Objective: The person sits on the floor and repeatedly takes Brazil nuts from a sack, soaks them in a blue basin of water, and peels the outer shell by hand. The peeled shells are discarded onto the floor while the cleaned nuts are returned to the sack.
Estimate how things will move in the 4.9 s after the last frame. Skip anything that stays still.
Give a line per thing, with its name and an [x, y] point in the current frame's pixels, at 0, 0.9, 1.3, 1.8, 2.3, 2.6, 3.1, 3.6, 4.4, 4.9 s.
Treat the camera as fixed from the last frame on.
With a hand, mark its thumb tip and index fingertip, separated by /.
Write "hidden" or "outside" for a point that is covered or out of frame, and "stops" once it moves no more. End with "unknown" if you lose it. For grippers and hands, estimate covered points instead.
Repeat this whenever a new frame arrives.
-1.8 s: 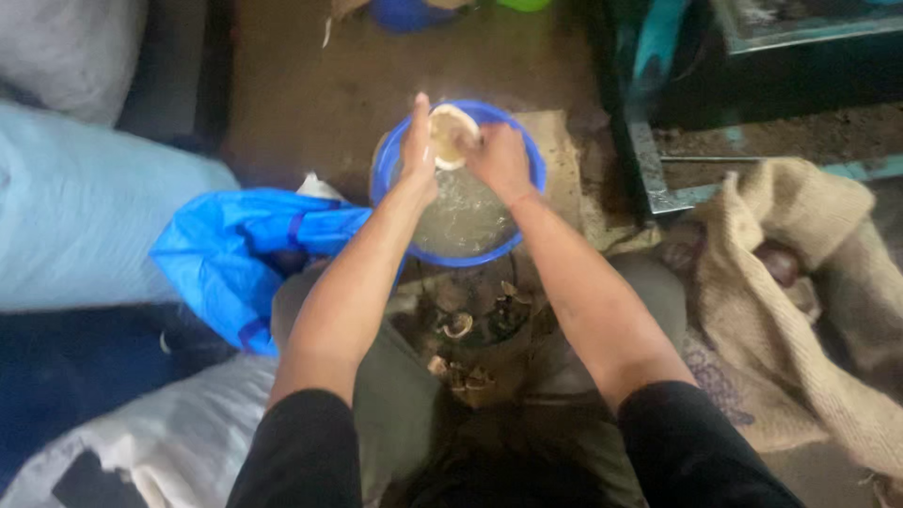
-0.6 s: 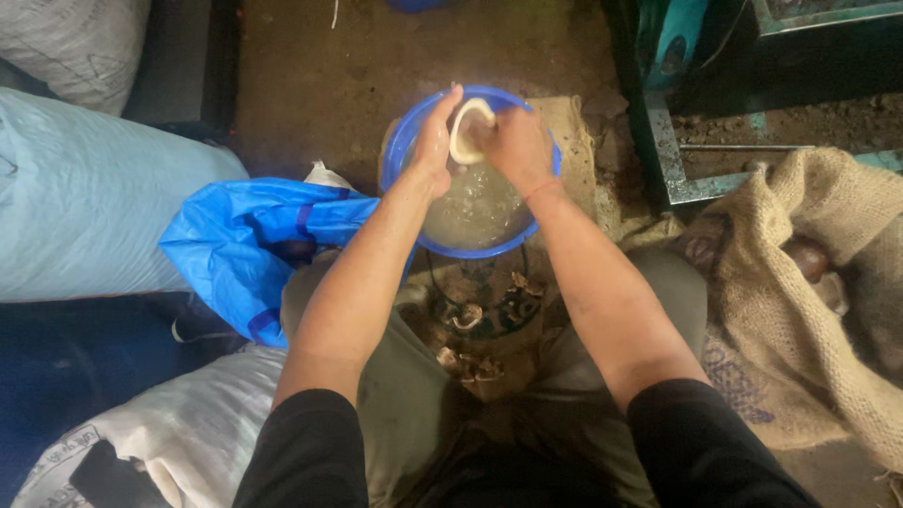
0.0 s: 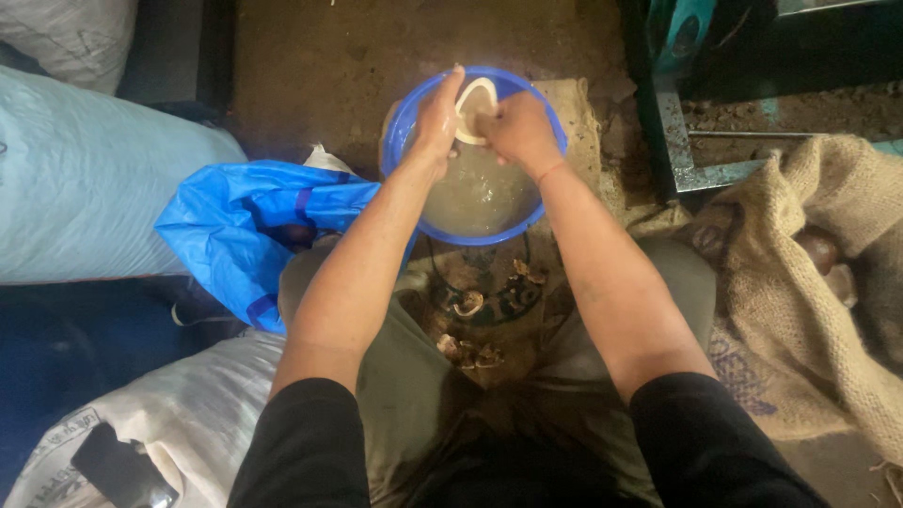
brown coconut half with smooth white rim: [476, 111] [495, 187] [501, 210] [482, 186] [472, 120] [488, 117] outside [852, 289] stops
brown coconut half with thin white rim: hidden hidden hidden hidden hidden hidden hidden hidden [474, 185] [473, 120]
left hand: [457, 71]/[471, 93] [468, 102]/[467, 111] [462, 103]/[461, 115] [466, 109]/[459, 123] [475, 92]/[480, 107] [467, 105]/[480, 99] [489, 142]/[484, 138] [483, 214]/[478, 203] [465, 192]/[470, 169] [471, 124]/[475, 103]
right hand: [475, 121]/[484, 140] [502, 176]/[504, 168] [490, 214]/[505, 205] [467, 167]/[470, 161] [484, 103]/[471, 86] [461, 141]/[484, 92] outside [662, 94]/[676, 89] [507, 134]/[519, 111] [497, 131]/[498, 93]

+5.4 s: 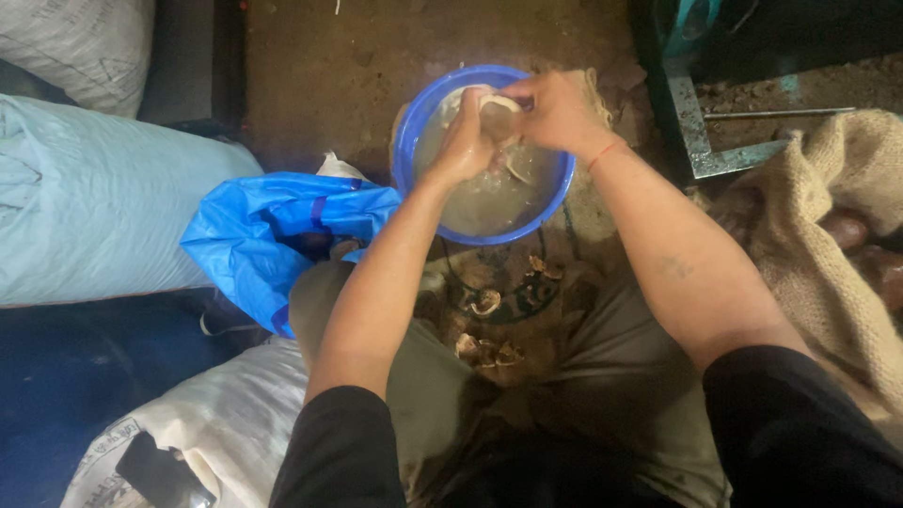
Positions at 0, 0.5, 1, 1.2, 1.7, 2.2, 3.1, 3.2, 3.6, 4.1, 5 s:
brown coconut half with thin white rim: [498, 119] [482, 118] [492, 133] [489, 141] hidden hidden [528, 161] [531, 148] outside hidden hidden
left hand: [491, 136]/[486, 109] [474, 110]/[479, 115] [474, 137]/[476, 120] [484, 140]/[478, 134] [442, 170]/[437, 168] [497, 145]/[495, 138] [506, 159]/[521, 165] [526, 178]/[523, 177] [535, 221]/[529, 218] [553, 213]/[538, 196] [517, 118]/[504, 84]
right hand: [501, 120]/[502, 99] [496, 137]/[487, 117] [502, 118]/[500, 108] [500, 120]/[502, 110] unknown

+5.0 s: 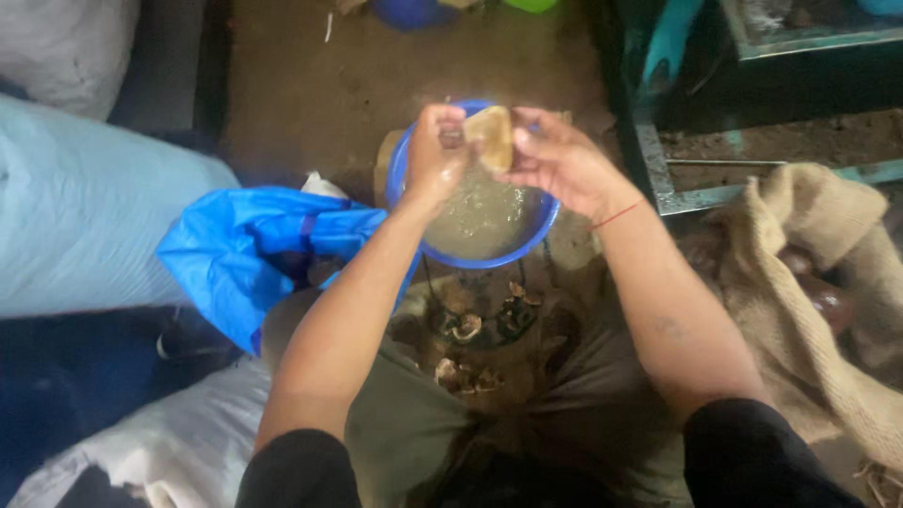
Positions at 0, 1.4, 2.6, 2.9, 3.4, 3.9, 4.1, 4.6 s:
brown coconut half with tan interior: [490, 138] [525, 157] [502, 135] [505, 135] [504, 223] [519, 186] [545, 153] outside
left hand: [477, 144]/[464, 112] [501, 167]/[510, 140] [488, 119]/[489, 102] [494, 120]/[495, 105] [469, 231]/[469, 225] [487, 254]/[489, 247] [491, 256]/[492, 246] [498, 259]/[495, 247]
right hand: [521, 131]/[506, 113] [539, 103]/[510, 122] [529, 118]/[506, 92] [527, 117]/[509, 92] [506, 243]/[508, 222] [517, 220]/[525, 172] [527, 191]/[540, 134] outside

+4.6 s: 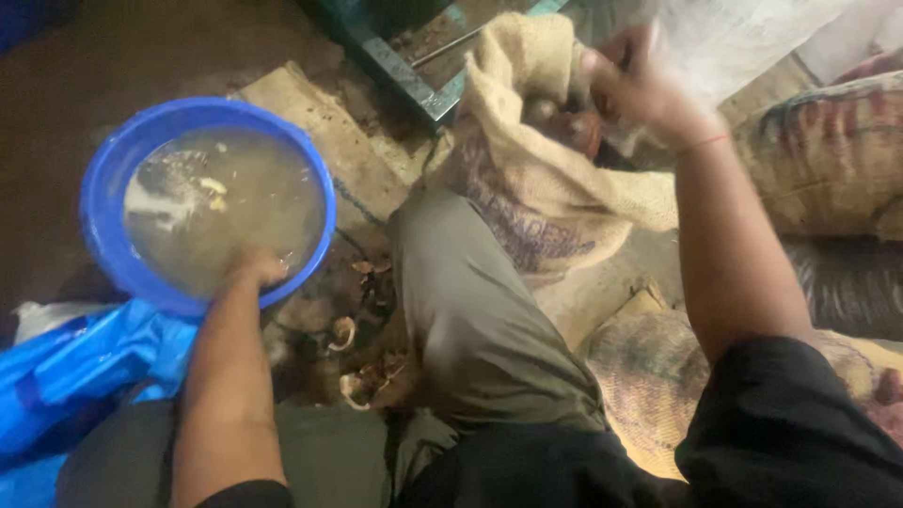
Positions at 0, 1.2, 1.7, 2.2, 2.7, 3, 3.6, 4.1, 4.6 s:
jagged coconut half with dark moldy interior: hidden [251, 229] [195, 176] [177, 141] [154, 198] [177, 203] [154, 212] [141, 210] [127, 198]
left hand: [279, 266]/[269, 256] [197, 202]/[219, 208] [173, 174]/[198, 180] [157, 153]/[179, 152] [152, 204]/[127, 187] [147, 197]/[137, 198] [80, 155]/[113, 196] [40, 160]/[85, 183] [18, 179]/[72, 169]
right hand: [580, 73]/[596, 60] [263, 224]/[247, 209] [205, 195]/[166, 168] [175, 139]/[173, 131] [151, 195]/[137, 195] [167, 192]/[147, 191] [148, 203]/[163, 218] [134, 206]/[123, 207] [132, 201]/[121, 197]

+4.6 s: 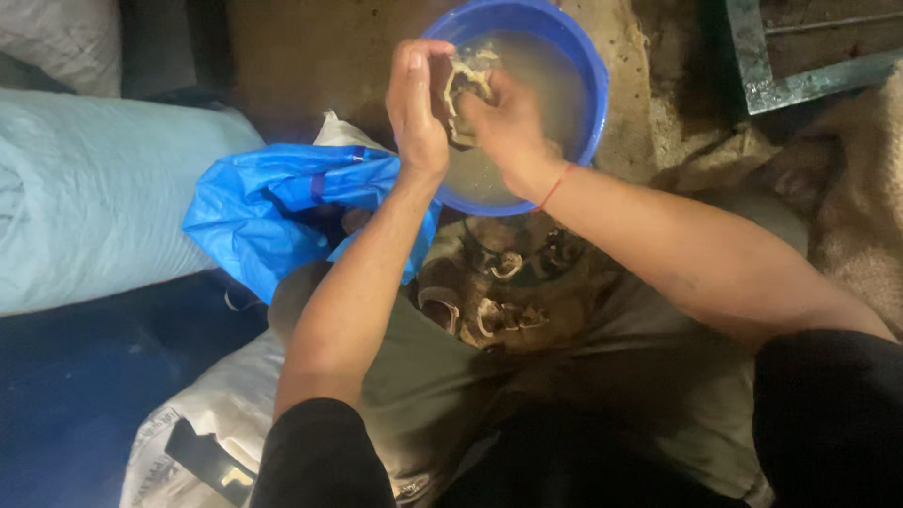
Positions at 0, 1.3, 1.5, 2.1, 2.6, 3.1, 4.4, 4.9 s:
jagged coconut half with dark moldy interior: [464, 99] [450, 113] [459, 112] [458, 104] [471, 108] [464, 106] [455, 105] [463, 110]
left hand: [413, 60]/[445, 60] [400, 52]/[438, 71] [408, 54]/[441, 75] [418, 72]/[425, 67] [424, 88]/[416, 81] [431, 86]/[455, 63] [418, 91]/[436, 77] [417, 87]/[442, 77]

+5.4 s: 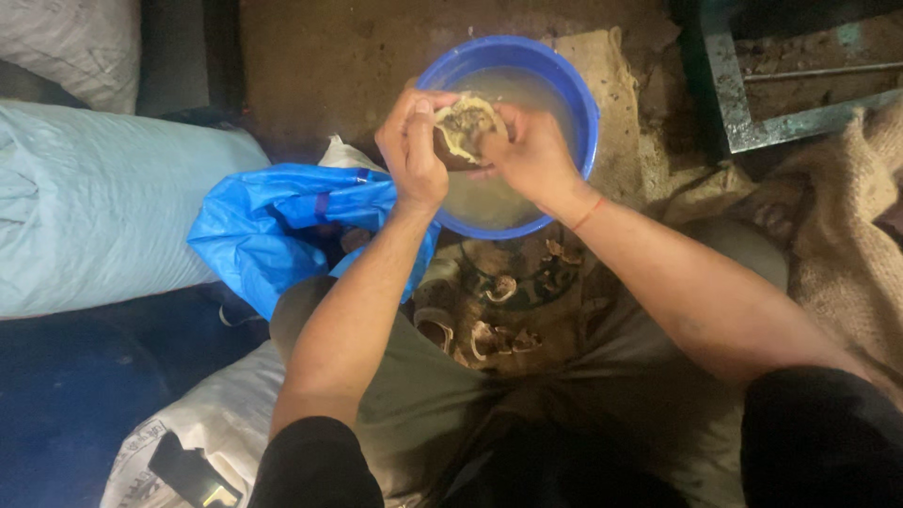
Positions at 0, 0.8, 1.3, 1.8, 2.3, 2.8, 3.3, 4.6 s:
jagged coconut half with dark moldy interior: [467, 133] [483, 136] [512, 177] [524, 190] [509, 179] [513, 112] [529, 87] [507, 88]
left hand: [425, 106]/[452, 104] [449, 97]/[464, 109] [510, 174]/[513, 163] [520, 183]/[512, 178] [515, 174]/[514, 166] [510, 100]/[507, 114] [513, 71]/[519, 77] [490, 84]/[505, 65]
right hand: [476, 134]/[466, 122] [503, 110]/[499, 127] [535, 97]/[539, 98] outside/[651, 27] [516, 142]/[522, 124] [511, 153]/[523, 92] [543, 105]/[538, 73] [531, 86]/[520, 52]

